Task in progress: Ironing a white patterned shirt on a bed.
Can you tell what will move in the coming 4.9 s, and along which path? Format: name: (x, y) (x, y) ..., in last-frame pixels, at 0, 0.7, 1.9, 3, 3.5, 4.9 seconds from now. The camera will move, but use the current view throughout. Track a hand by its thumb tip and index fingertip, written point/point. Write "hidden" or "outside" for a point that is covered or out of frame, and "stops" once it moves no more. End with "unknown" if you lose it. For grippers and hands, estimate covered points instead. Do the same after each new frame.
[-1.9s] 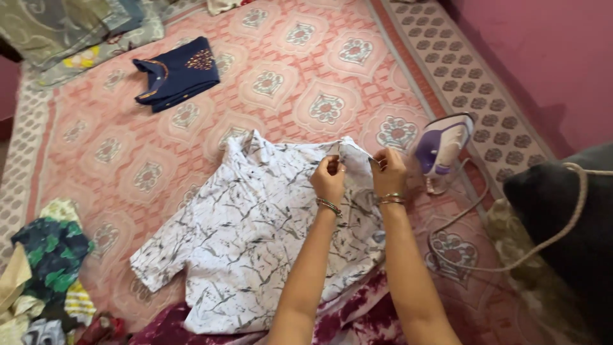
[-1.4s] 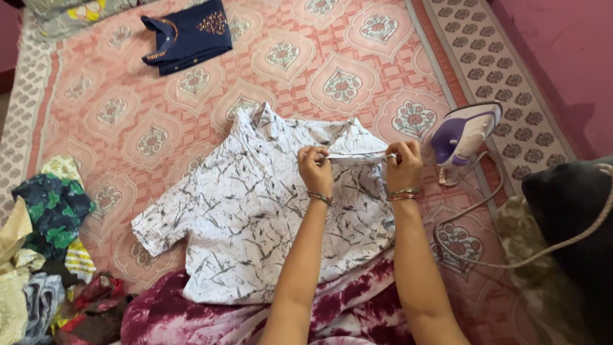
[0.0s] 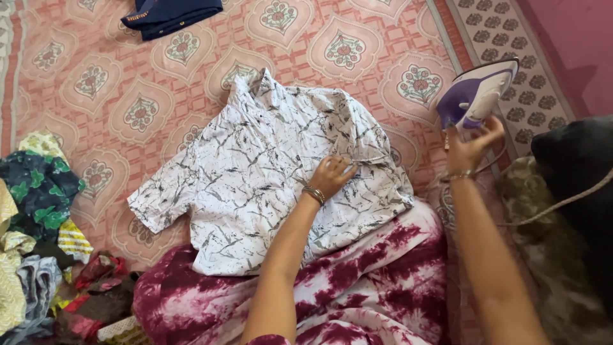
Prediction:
purple and white iron: (476, 98) (418, 157) (444, 155) (448, 150) (435, 151) (420, 148)
left hand: (345, 173)/(355, 166) (341, 176)/(355, 164) (367, 155)/(371, 148) (371, 157)/(377, 151) (370, 152)/(371, 148) (354, 159)/(354, 155)
right hand: (449, 122)/(489, 116) (400, 173)/(414, 156) (425, 167)/(440, 151) (424, 161)/(444, 149) (412, 167)/(428, 152) (398, 161)/(415, 147)

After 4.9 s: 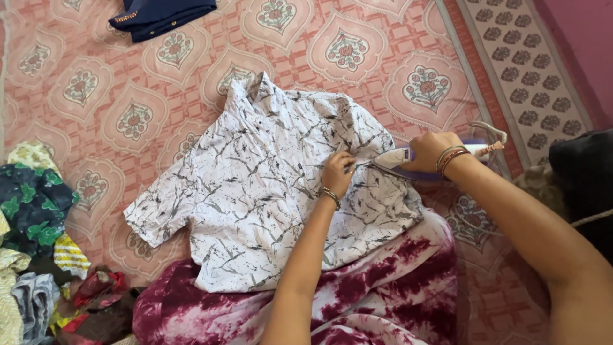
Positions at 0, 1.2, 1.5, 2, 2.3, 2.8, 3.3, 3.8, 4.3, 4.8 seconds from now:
purple and white iron: (426, 160) (390, 159) (383, 159) (374, 158) (352, 160) (408, 157) (375, 164) (372, 161) (470, 154) (510, 129)
left hand: (354, 166)/(354, 161) (332, 161)/(328, 165) (325, 163)/(324, 165) (292, 155)/(303, 165) (273, 163)/(294, 169) (275, 161)/(294, 168) (276, 162)/(296, 169) (280, 160)/(299, 168) (336, 184)/(331, 170) (359, 134)/(357, 128)
right hand: (401, 170)/(418, 154) (370, 173)/(383, 157) (363, 172)/(376, 157) (350, 172)/(366, 156) (328, 168)/(345, 155) (387, 168)/(406, 153) (350, 175)/(368, 160) (349, 174)/(367, 154) (442, 160)/(461, 143) (515, 146)/(515, 132)

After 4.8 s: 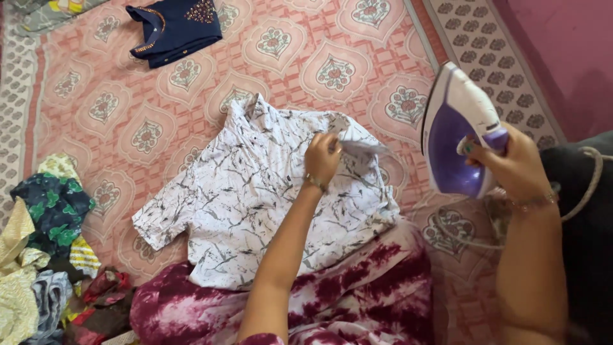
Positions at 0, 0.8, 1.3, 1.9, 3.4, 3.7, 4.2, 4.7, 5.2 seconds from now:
white patterned shirt: (273, 192) (283, 191) (283, 192) (289, 183) (284, 195) (285, 191) (284, 188) (284, 180) (284, 183)
purple and white iron: (465, 134) (464, 169) (448, 166) (423, 117) (431, 185) (450, 171) (440, 130) (424, 128) (410, 129)
left hand: (338, 144)/(336, 139) (384, 164)/(380, 141) (363, 106)/(350, 95) (383, 134)/(388, 124) (422, 134)/(419, 135) (416, 122)/(422, 105) (359, 112)/(357, 110) (378, 187)/(381, 177) (365, 216)/(373, 194)
right hand: (469, 150)/(470, 137) (466, 176)/(469, 175) (454, 168)/(459, 169) (416, 101)/(430, 98) (423, 185)/(431, 170) (440, 167)/(452, 155) (427, 148)/(435, 131) (414, 147)/(421, 131) (401, 149)/(406, 135)

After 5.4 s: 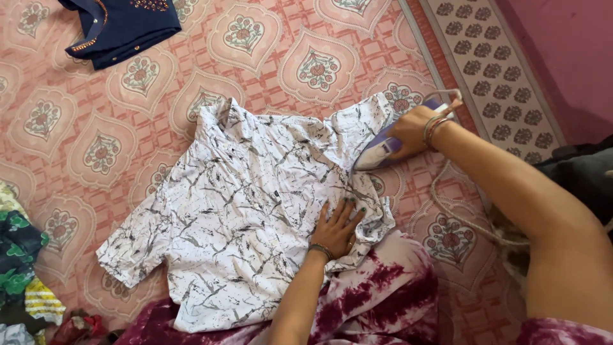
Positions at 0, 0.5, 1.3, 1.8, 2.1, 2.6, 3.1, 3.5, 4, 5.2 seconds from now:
white patterned shirt: (262, 206) (262, 206) (262, 206) (270, 212) (272, 207) (272, 210) (271, 217) (268, 214) (270, 216) (254, 209)
purple and white iron: (397, 138) (394, 139) (401, 136) (458, 117) (489, 123) (443, 163) (406, 168) (419, 179) (414, 178) (351, 156)
left hand: (354, 234)/(362, 210) (352, 235)/(363, 210) (354, 231)/(364, 208) (369, 194)/(369, 185) (388, 156)/(388, 152) (363, 176)/(366, 162) (375, 199)/(379, 187) (328, 127)/(320, 110) (320, 117)/(316, 102) (325, 194)/(317, 168)
right hand: (392, 160)/(398, 143) (389, 161)/(398, 144) (391, 157)/(400, 141) (433, 131)/(454, 125) (490, 115)/(500, 109) (434, 150)/(448, 139) (401, 150)/(415, 152) (415, 165)/(431, 165) (409, 162)/(426, 162) (341, 143)/(360, 142)

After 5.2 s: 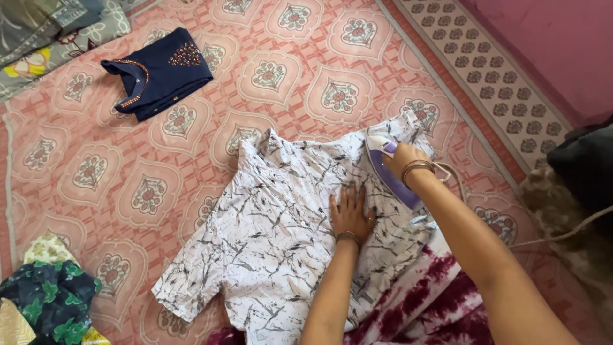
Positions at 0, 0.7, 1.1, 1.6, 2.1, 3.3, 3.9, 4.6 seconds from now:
purple and white iron: (393, 171) (396, 159) (400, 153) (405, 145) (405, 125) (391, 144) (373, 149) (368, 190)
left hand: (372, 209)/(361, 186) (370, 210)/(360, 187) (371, 210)/(360, 188) (372, 212)/(362, 189) (370, 210)/(359, 187) (366, 204)/(354, 183) (287, 146)/(274, 149) (288, 156)/(275, 145)
right hand: (383, 159)/(399, 156) (386, 146)/(403, 142) (388, 139)/(406, 136) (395, 132)/(411, 128) (402, 106)/(416, 105) (379, 133)/(397, 126) (362, 140)/(377, 131) (354, 183)/(370, 177)

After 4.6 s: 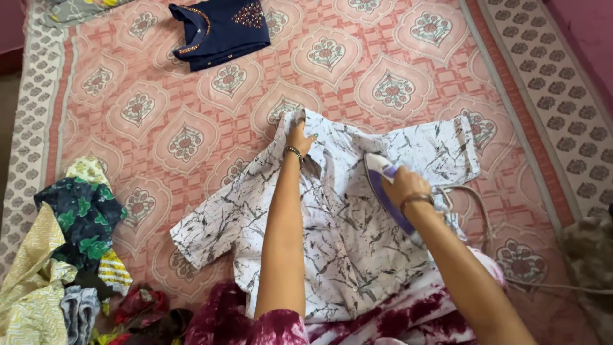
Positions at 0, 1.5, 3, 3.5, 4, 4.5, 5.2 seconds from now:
white patterned shirt: (330, 213) (298, 227) (298, 227) (298, 227) (314, 216) (309, 220) (309, 220)
purple and white iron: (393, 192) (340, 169) (367, 217) (340, 178) (363, 222) (324, 191) (317, 192)
left hand: (319, 138)/(308, 125) (226, 247)/(222, 232) (253, 226)/(252, 216) (296, 210)/(292, 186) (302, 163)/(301, 149) (289, 187)/(288, 173) (218, 242)/(214, 229)
right hand: (380, 181)/(399, 179) (331, 155)/(349, 153) (353, 206)/(362, 195) (332, 166)/(349, 160) (350, 216)/(359, 207) (312, 178)/(324, 171) (302, 186)/(316, 177)

